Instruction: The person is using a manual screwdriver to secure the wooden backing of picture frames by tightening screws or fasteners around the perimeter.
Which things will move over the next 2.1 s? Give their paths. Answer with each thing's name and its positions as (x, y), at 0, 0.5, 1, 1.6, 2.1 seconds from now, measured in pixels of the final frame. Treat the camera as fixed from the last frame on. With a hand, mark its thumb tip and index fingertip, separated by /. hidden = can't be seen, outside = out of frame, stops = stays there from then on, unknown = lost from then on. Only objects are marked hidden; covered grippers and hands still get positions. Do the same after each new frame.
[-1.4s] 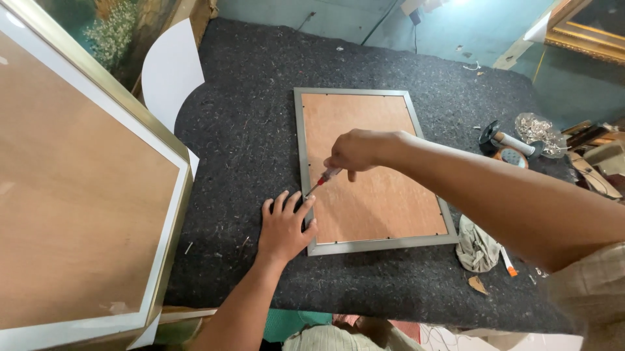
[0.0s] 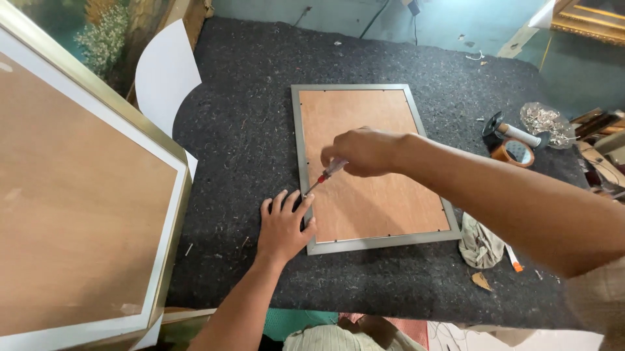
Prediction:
right hand: (347, 168)/(330, 162) (323, 163)/(336, 148) (322, 157)/(337, 172) (321, 162)/(334, 153) (324, 158)/(337, 171)

